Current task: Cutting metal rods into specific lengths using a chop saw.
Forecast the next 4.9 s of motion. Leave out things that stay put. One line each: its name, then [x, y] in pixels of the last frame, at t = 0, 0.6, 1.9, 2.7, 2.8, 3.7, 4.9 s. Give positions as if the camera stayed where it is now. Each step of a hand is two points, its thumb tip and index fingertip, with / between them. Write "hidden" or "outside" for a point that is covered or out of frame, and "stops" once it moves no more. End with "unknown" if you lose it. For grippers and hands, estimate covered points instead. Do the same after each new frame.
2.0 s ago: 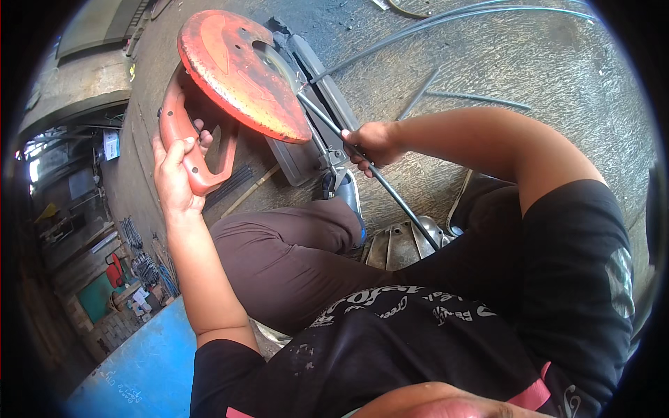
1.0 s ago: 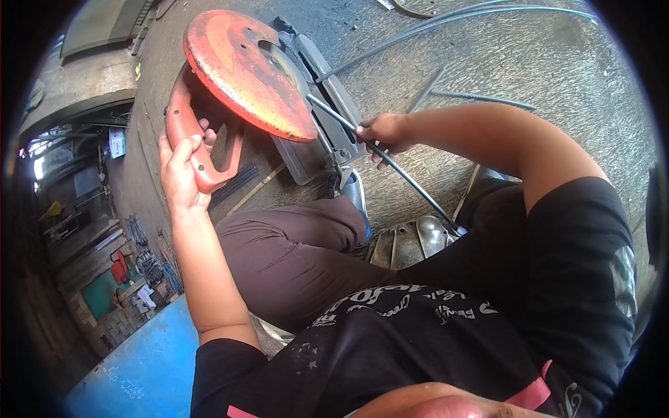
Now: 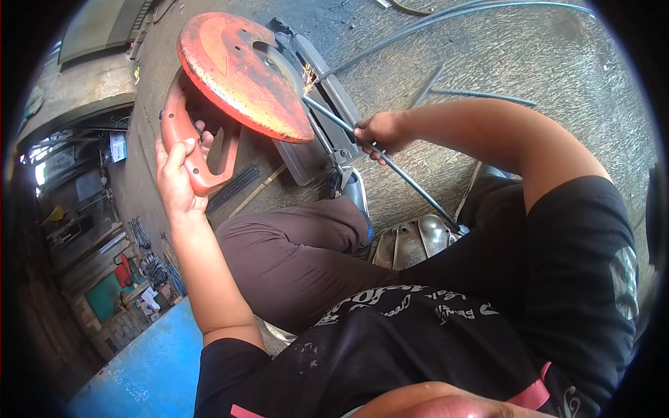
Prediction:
short gray metal rod: [385, 158] [385, 158] [388, 156] [386, 157] [386, 158] [385, 160] [389, 111]
right hand: [353, 131]/[360, 142] [351, 136]/[357, 142] [352, 144]/[354, 134] [356, 144]/[353, 132] [357, 144]/[356, 132] [353, 147]/[360, 141] [364, 95]/[361, 102]

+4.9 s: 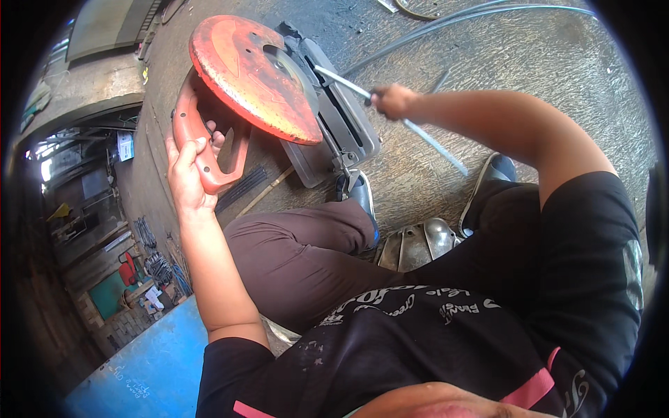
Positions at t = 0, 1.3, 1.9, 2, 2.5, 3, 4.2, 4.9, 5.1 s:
short gray metal rod: [396, 115] [396, 51] [395, 49] [395, 49] [394, 49] [396, 51] stops
right hand: [371, 99]/[368, 106] [364, 66]/[363, 64] [364, 63]/[358, 62] [364, 62]/[359, 62] [357, 64]/[361, 62] [357, 65]/[361, 63] [362, 70]/[362, 67] stops

